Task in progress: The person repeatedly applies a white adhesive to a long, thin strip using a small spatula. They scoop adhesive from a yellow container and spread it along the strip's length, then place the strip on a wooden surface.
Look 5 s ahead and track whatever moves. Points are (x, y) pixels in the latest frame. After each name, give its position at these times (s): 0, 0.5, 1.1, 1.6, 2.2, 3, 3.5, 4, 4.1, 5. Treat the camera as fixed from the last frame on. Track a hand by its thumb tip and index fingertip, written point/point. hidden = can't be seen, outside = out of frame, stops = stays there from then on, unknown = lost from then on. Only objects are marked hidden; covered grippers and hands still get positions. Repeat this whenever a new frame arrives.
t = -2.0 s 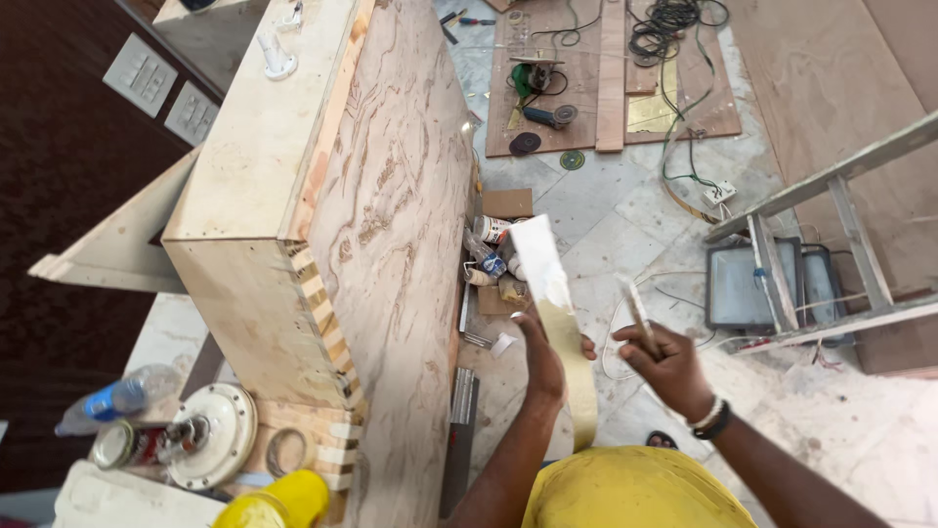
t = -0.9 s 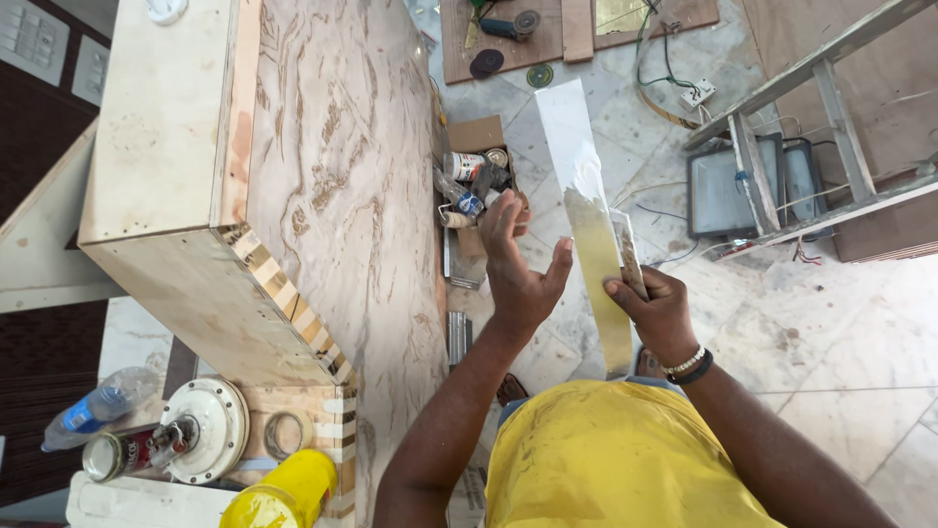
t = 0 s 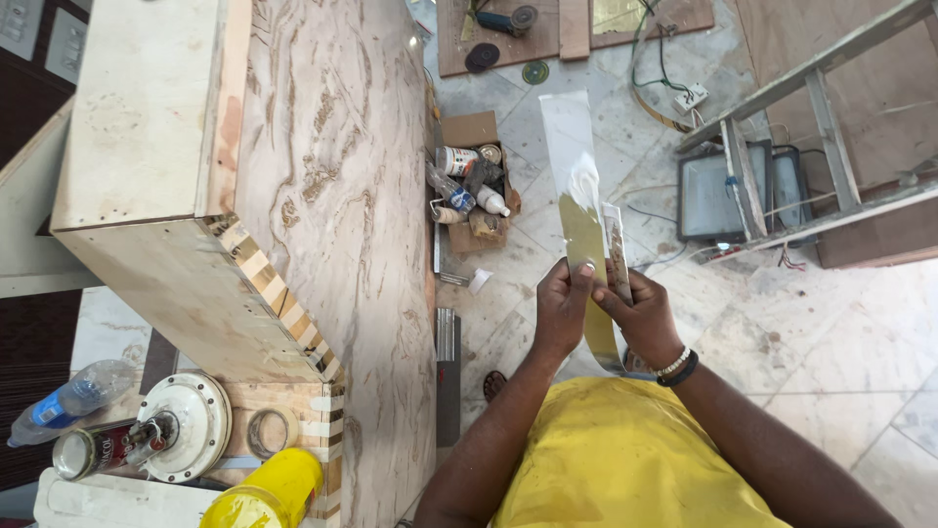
long thin gold laminate strip: (582, 227) (575, 224) (590, 235) (578, 238) (591, 233) (594, 237) (580, 233) (598, 237) (600, 237) (606, 234)
small flat spatula: (616, 252) (638, 198) (604, 179) (600, 228) (653, 159) (612, 211) (628, 272) (642, 159) (642, 157) (636, 282)
left hand: (588, 265)/(602, 267) (579, 266)/(594, 274) (612, 282)/(601, 276) (600, 288)/(592, 271) (620, 305)/(602, 273) (628, 306)/(602, 266) (609, 297)/(587, 261) (624, 299)/(600, 260) stops
right hand: (597, 293)/(598, 281) (670, 240)/(652, 209) (649, 210)/(635, 189) (624, 260)/(621, 234) (651, 199)/(643, 180) (621, 235)/(623, 212) (653, 302)/(649, 278) (686, 201)/(678, 177) (686, 199)/(676, 175) (675, 312)/(669, 291)

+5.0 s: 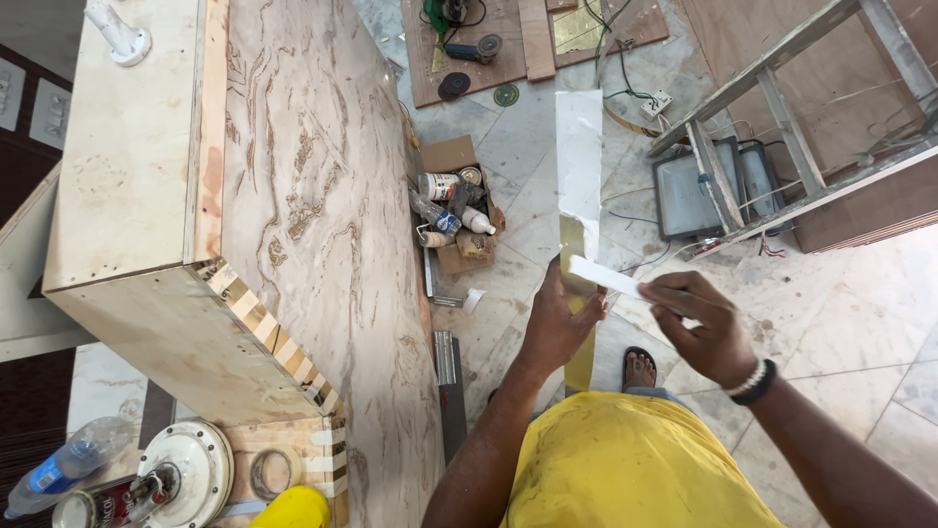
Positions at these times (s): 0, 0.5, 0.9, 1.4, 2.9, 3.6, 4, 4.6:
long thin gold laminate strip: (579, 238) (593, 235) (594, 245) (599, 244) (595, 238) (600, 214) (561, 210) (573, 230)
small flat spatula: (613, 280) (613, 215) (595, 228) (596, 221) (664, 218) (641, 254) (640, 260) (625, 267)
left hand: (606, 295)/(588, 263) (616, 294)/(600, 260) (616, 292)/(596, 254) (622, 300)/(611, 270) (616, 294)/(603, 267) (631, 272)/(610, 236) (603, 261)/(584, 240) (583, 296)/(614, 288)
right hand: (653, 305)/(644, 285) (649, 254)/(639, 228) (635, 266)/(622, 244) (630, 265)/(622, 244) (658, 260)/(652, 249) (631, 289)/(612, 284) (625, 286)/(615, 300) (612, 290)/(598, 292)

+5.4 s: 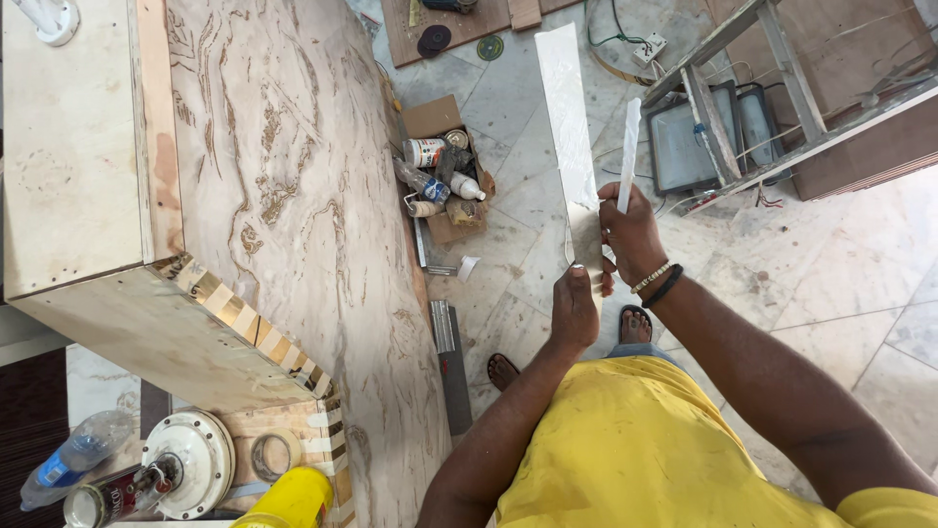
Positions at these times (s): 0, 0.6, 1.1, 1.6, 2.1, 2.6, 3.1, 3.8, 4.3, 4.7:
long thin gold laminate strip: (579, 191) (595, 194) (560, 199) (566, 207) (562, 213) (557, 221) (570, 217) (582, 227) (562, 227) (573, 231)
small flat spatula: (629, 154) (673, 148) (623, 159) (579, 173) (557, 230) (580, 221) (613, 189) (591, 236) (628, 260) (588, 226)
left hand: (576, 268)/(609, 272) (570, 267)/(617, 282) (548, 263)/(598, 284) (555, 262)/(604, 284) (559, 264)/(604, 281) (545, 263)/(598, 279) (553, 264)/(603, 285) (569, 274)/(612, 279) (552, 265)/(587, 271) (560, 266)/(598, 276)
right hand: (601, 207)/(600, 198) (675, 177)/(647, 190) (651, 192)/(634, 185) (630, 196)/(612, 180) (613, 249)/(589, 232) (614, 252)/(601, 232) (649, 217)/(640, 197) (624, 260)/(615, 242) (664, 286)/(654, 271) (629, 247)/(614, 231)

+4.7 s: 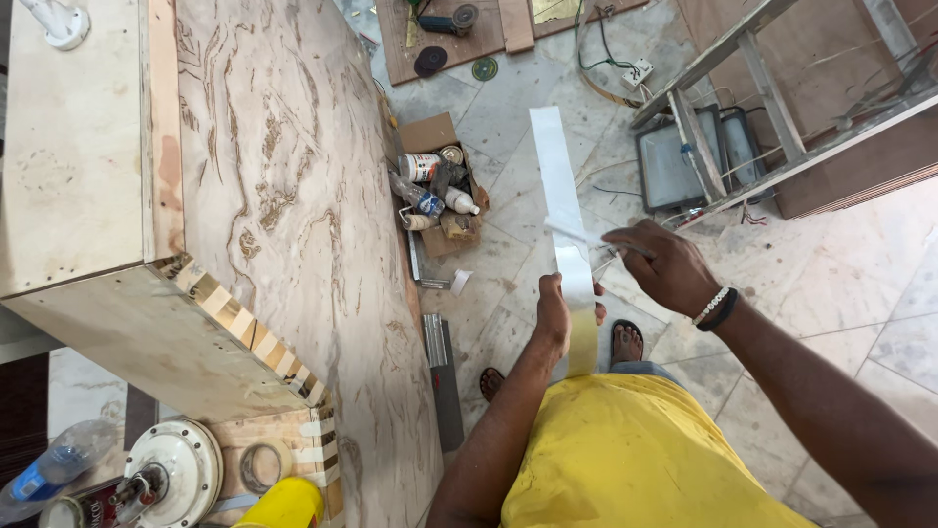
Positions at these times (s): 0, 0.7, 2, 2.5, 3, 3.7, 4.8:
long thin gold laminate strip: (569, 242) (544, 248) (528, 199) (254, 410) outside outside outside
small flat spatula: (583, 236) (562, 270) (593, 187) (443, 283) outside outside outside
left hand: (556, 276)/(592, 287) (546, 288)/(575, 285) (571, 282)/(567, 280) (397, 438)/(398, 436) outside outside outside
right hand: (623, 256)/(609, 241) (602, 290)/(586, 269) (599, 234)/(586, 224) (481, 310)/(458, 301) outside outside outside

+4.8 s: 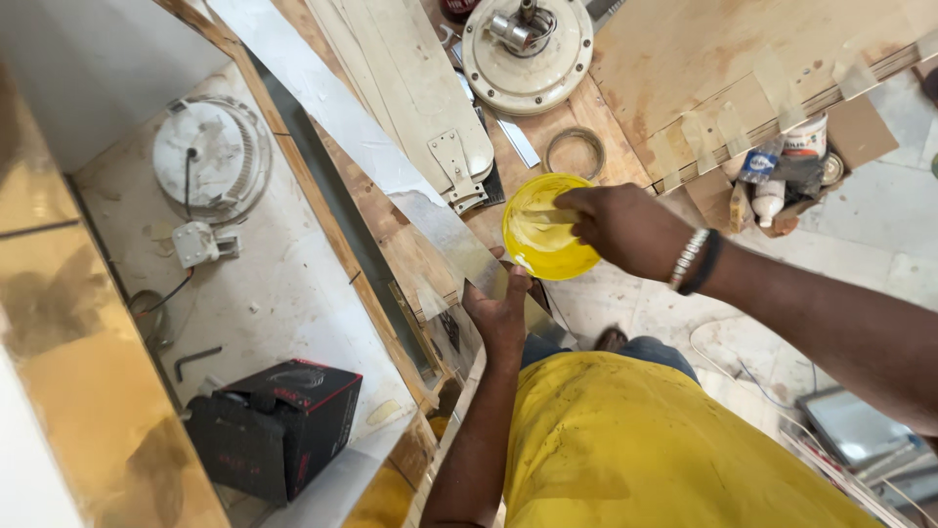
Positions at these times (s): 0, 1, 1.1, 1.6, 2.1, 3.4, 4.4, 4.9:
long thin gold laminate strip: (388, 169) (779, 177) (855, 183) outside outside outside outside outside
small flat spatula: (551, 216) (821, 293) (855, 303) (924, 422) outside outside outside outside
left hand: (519, 267)/(501, 252) (783, 367)/(769, 344) (824, 381)/(813, 358) (869, 442)/(881, 412) (882, 519)/(893, 501) outside outside outside
right hand: (575, 233)/(562, 204) (878, 336)/(851, 319) (910, 352)/(887, 333) outside/(934, 477) outside outside outside outside

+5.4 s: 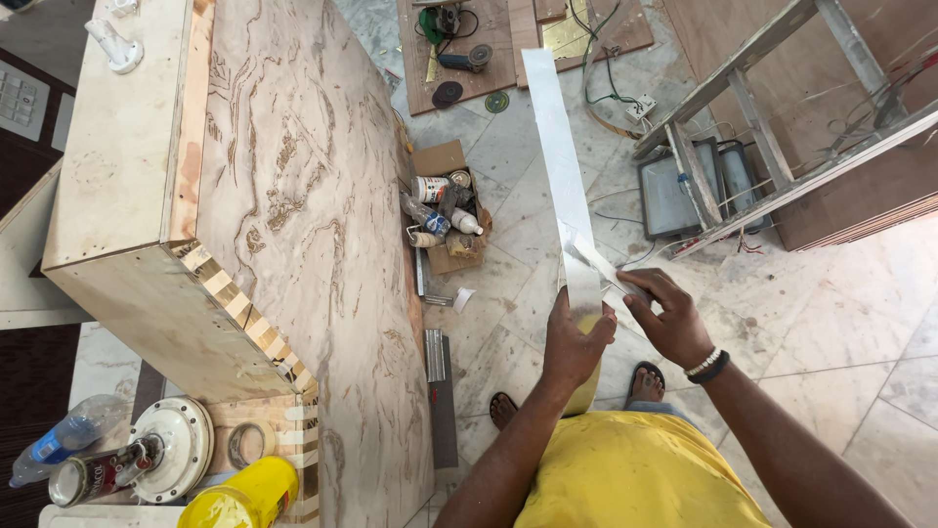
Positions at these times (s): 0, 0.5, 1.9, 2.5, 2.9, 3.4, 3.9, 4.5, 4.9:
long thin gold laminate strip: (572, 213) (579, 207) (575, 205) (586, 209) (583, 205) (584, 227) (564, 233) (601, 214) (600, 256)
small flat spatula: (604, 268) (682, 267) (643, 197) (598, 190) (582, 229) (564, 214) (615, 291) (602, 189) (577, 247)
left hand: (613, 314)/(600, 297) (616, 316)/(604, 292) (571, 290)/(612, 279) (577, 287)/(621, 282) (574, 288)/(617, 281) (576, 288)/(615, 283) (561, 291)/(602, 307) (592, 296)/(620, 295) (615, 304)/(621, 292)
right hand: (626, 299)/(621, 276) (671, 310)/(650, 303) (679, 237)/(659, 215) (650, 207)/(635, 196) (635, 236)/(620, 226) (611, 227)/(602, 215) (649, 318)/(641, 303) (648, 208)/(634, 196) (627, 262)/(614, 247)

